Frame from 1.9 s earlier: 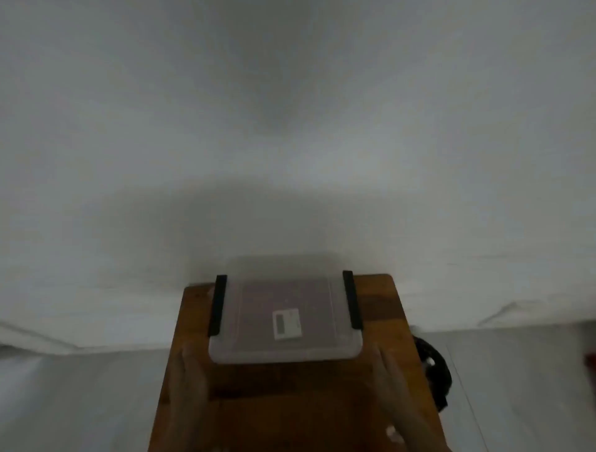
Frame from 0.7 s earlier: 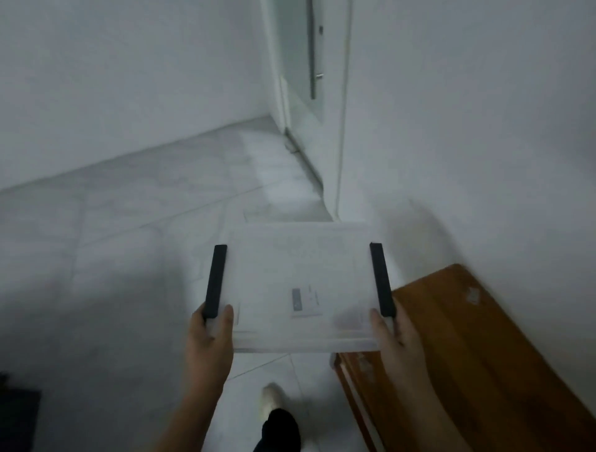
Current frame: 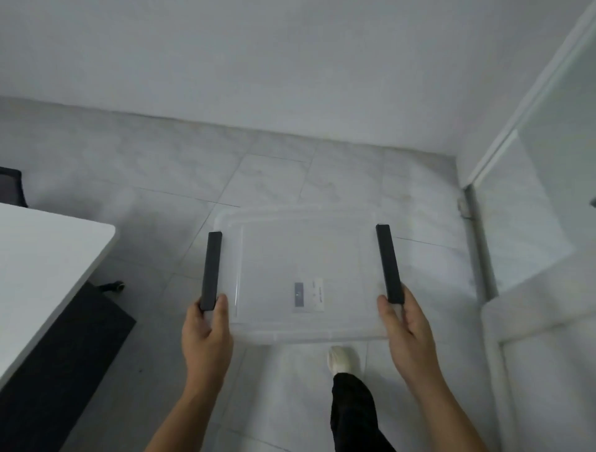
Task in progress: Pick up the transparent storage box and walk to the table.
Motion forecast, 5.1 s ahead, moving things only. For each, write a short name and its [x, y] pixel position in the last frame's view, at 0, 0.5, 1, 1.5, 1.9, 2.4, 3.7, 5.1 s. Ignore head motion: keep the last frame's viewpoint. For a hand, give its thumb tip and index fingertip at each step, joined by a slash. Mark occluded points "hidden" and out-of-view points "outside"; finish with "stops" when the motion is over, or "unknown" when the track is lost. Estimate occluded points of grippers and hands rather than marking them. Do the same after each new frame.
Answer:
transparent storage box with black latches: [301, 279] [207, 145] [136, 91] [52, 63] outside outside outside outside
transparent storage box lid: [301, 274] [205, 143] [136, 91] [52, 64] outside outside outside outside
small white box with display: [308, 294] [229, 160] [154, 104] [70, 73] outside outside outside outside
left hand: [221, 298]/[222, 307] [156, 166]/[156, 174] [90, 102]/[90, 111] [10, 65]/[9, 72] outside outside outside outside
right hand: [382, 297]/[384, 277] [258, 122]/[255, 110] [171, 69]/[169, 65] [84, 45]/[82, 43] outside outside outside outside

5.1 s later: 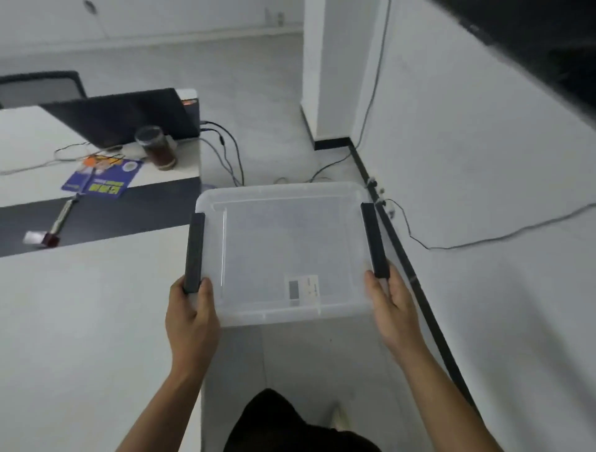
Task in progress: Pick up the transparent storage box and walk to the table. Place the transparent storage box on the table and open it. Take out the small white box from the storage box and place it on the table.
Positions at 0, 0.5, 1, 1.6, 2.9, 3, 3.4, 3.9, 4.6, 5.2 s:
transparent storage box with black latches: [288, 258] [178, 218] [111, 221] [66, 219] [65, 210] stops
transparent storage box lid: [288, 253] [176, 217] [106, 219] [58, 214] [87, 199] [117, 206] [175, 229] [158, 216] [171, 223] [171, 223]
small white box with display: [302, 289] [205, 235] [147, 225] [106, 218] [96, 207] [96, 207] [96, 207] [96, 207] [110, 221] [56, 174]
left hand: [203, 279]/[198, 276] [125, 260]/[123, 265] [83, 264]/[88, 281] [33, 256]/[42, 274] [51, 234]/[43, 241] [82, 238]/[74, 245] [155, 253]/[150, 262] [91, 250]/[71, 269] [96, 238]/[97, 258] [45, 208]/[41, 221]
right hand: [370, 272]/[370, 251] [229, 193]/[228, 187] [145, 180]/[152, 176] [80, 172]/[86, 168] [116, 161]/[120, 160] [138, 171]/[142, 165] [184, 187]/[187, 179] [131, 170]/[128, 161] [113, 225]/[111, 224] [57, 173]/[69, 184]

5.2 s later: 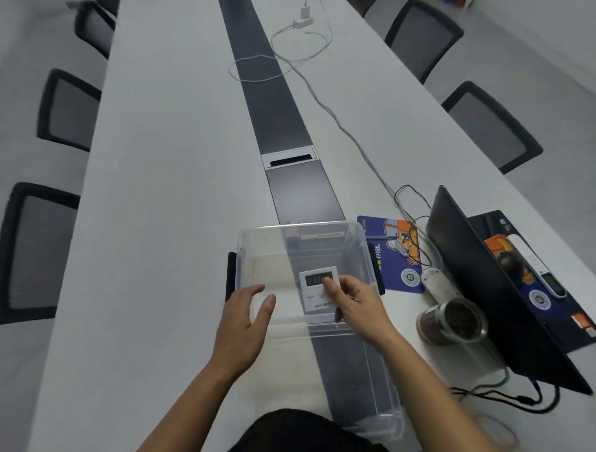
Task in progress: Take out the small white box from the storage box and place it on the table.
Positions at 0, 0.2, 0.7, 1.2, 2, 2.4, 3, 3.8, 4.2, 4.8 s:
small white box with display: [319, 289] [310, 309] [289, 335] [194, 351] [169, 348] [174, 359] [178, 346] [171, 364] [149, 388] [142, 390]
left hand: [270, 296]/[265, 284] [296, 307]/[294, 287] [256, 354]/[256, 335] [180, 356]/[179, 339] [139, 364]/[146, 354] [153, 375]/[159, 365] [149, 348]/[164, 354] [149, 359]/[151, 353] [128, 395]/[128, 393] [184, 362]/[170, 344]
right hand: [327, 282]/[323, 290] [321, 304]/[308, 303] [303, 334]/[300, 307] [204, 348]/[209, 323] [175, 356]/[180, 331] [177, 360]/[178, 338] [184, 354]/[175, 336] [176, 370]/[170, 352] [166, 401]/[153, 376] [273, 366]/[290, 346]

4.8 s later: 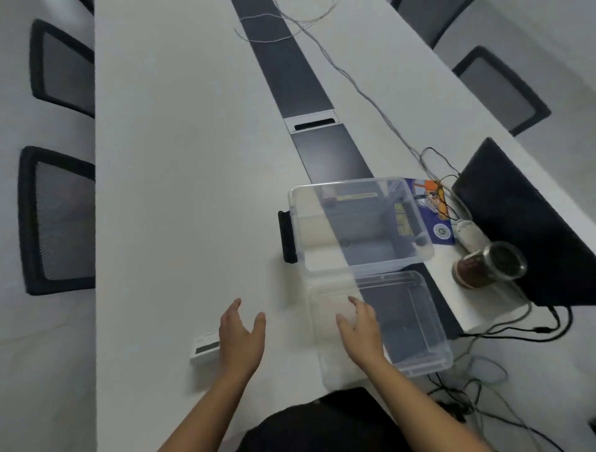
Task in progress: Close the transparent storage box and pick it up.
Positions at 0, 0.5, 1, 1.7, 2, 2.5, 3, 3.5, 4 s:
transparent storage box with black latches: [359, 226] [359, 226] [359, 226] [357, 227] [356, 246] [348, 269] [352, 268] [353, 267] [318, 276]
transparent storage box lid: [380, 329] [379, 331] [378, 331] [358, 224] [358, 243] [349, 267] [353, 265] [353, 264] [318, 273]
left hand: [261, 313]/[239, 299] [340, 333]/[319, 331] [319, 323]/[314, 317] [314, 250]/[304, 221] [310, 260]/[290, 242] [299, 274]/[260, 272] [328, 284]/[284, 270] [319, 276]/[282, 260] [258, 324]/[214, 315]
right hand: [340, 314]/[350, 297] [415, 324]/[445, 317] [444, 326]/[449, 329] [422, 225]/[425, 212] [420, 243]/[425, 234] [406, 270]/[430, 265] [396, 272]/[429, 266] [399, 270]/[427, 256] [382, 261]/[390, 228]

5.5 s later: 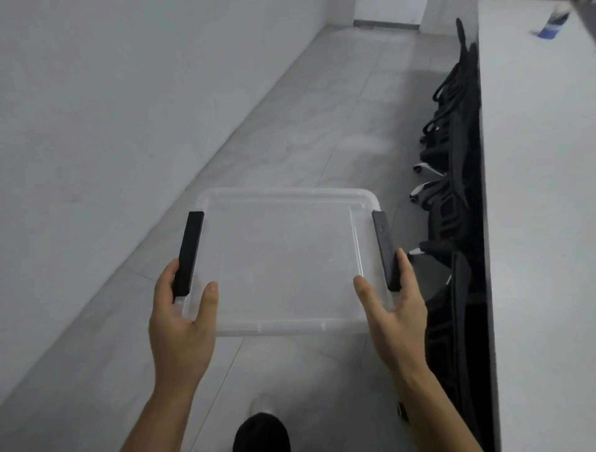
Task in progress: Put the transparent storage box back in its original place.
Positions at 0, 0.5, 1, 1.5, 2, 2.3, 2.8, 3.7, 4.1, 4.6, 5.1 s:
transparent storage box with black latches: [287, 264] [337, 80] [393, 4] outside outside outside outside outside outside outside outside
transparent storage box lid: [287, 259] [337, 78] [393, 3] outside outside outside outside outside outside outside outside
left hand: [212, 283]/[183, 258] [292, 85]/[281, 74] [360, 7]/outside outside outside outside outside outside outside outside outside
right hand: [359, 282]/[398, 248] [374, 92]/[411, 84] [420, 13]/[446, 10] outside outside outside outside outside outside outside outside

